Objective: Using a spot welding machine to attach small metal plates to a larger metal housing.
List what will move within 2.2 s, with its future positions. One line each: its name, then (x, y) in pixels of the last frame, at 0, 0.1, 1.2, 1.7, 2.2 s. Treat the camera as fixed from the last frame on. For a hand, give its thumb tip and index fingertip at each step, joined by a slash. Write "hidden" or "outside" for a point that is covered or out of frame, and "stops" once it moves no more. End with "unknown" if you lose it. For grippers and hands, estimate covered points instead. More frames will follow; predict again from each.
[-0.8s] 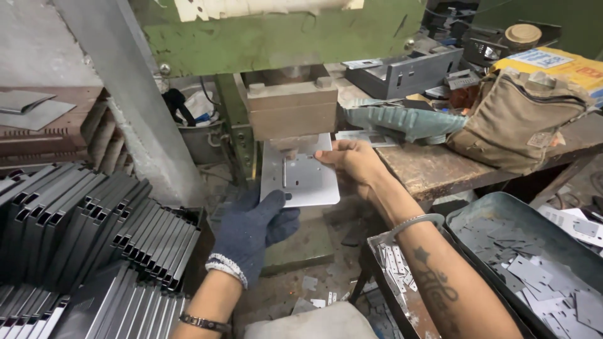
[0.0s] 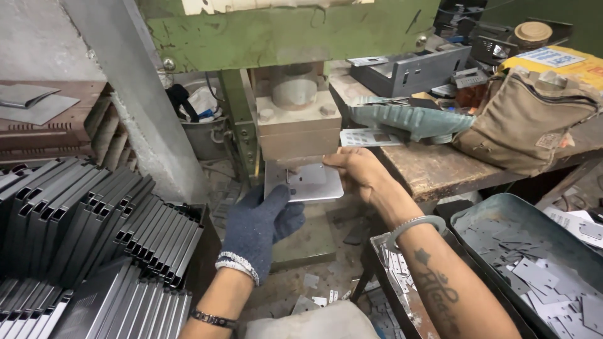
large grey metal housing panel: (302, 183) (302, 181) (301, 172) (303, 177) (318, 173)
left hand: (282, 189)/(285, 185) (282, 191)/(286, 184) (281, 183)/(285, 180) (282, 184)/(286, 178) (287, 201)/(287, 187)
right hand: (325, 157)/(329, 162) (323, 154)/(329, 157) (319, 148)/(322, 153) (325, 150)/(320, 149) (338, 161)/(337, 159)

